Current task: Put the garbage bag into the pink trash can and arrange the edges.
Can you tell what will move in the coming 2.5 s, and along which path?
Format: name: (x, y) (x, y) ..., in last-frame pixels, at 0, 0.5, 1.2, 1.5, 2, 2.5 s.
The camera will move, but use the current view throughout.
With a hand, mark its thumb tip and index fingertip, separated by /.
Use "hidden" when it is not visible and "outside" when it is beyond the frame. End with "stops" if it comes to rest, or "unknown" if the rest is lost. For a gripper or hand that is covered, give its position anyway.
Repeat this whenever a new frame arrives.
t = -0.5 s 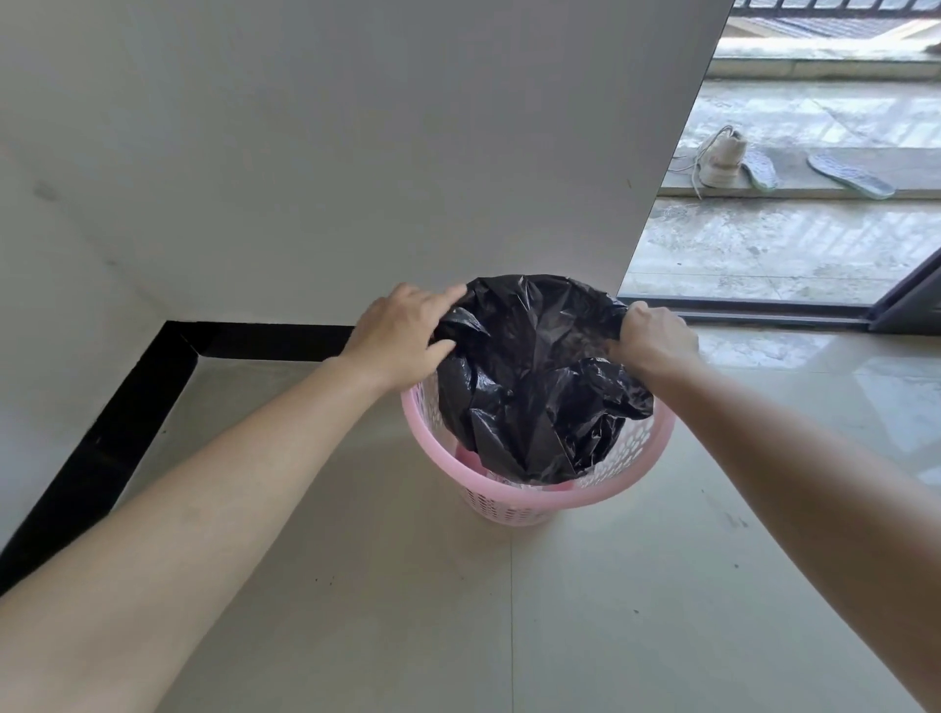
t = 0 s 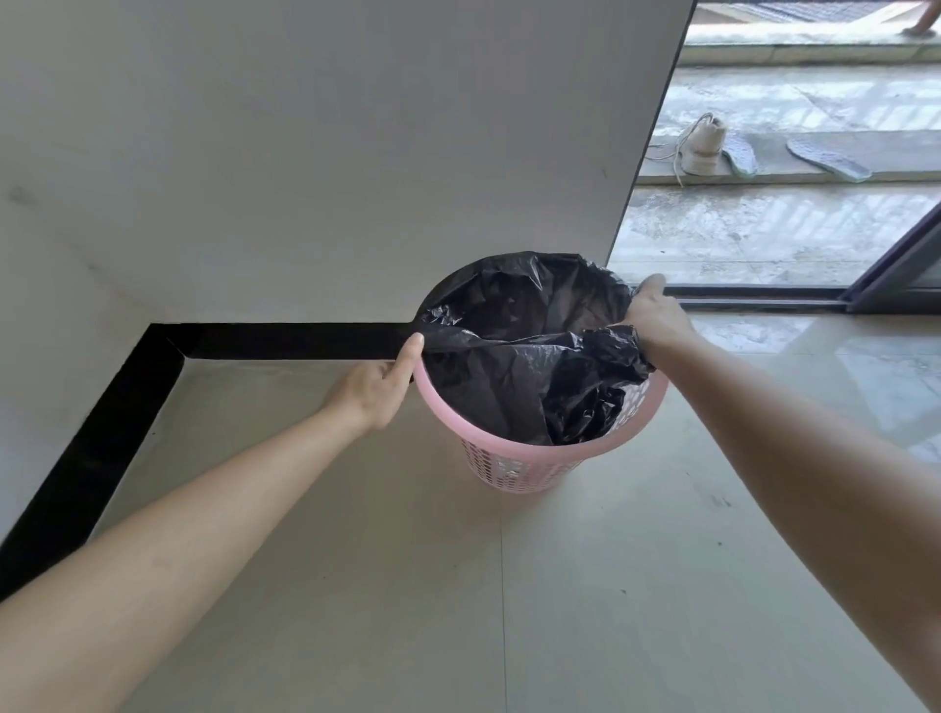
black garbage bag: (532, 347) (501, 326) (522, 322) (508, 334) (513, 344) (502, 349)
pink perforated trash can: (531, 404) (492, 385) (506, 394) stops
left hand: (419, 338)/(394, 400) (391, 349)/(400, 364) (499, 346)/(509, 342) (463, 407)/(499, 409) (478, 424)/(516, 421) (371, 330)/(380, 374)
right hand: (635, 312)/(646, 299) (604, 332)/(607, 357) (655, 322)/(640, 329) (636, 382)/(632, 361) (597, 422)/(590, 418) (516, 403)/(528, 382)

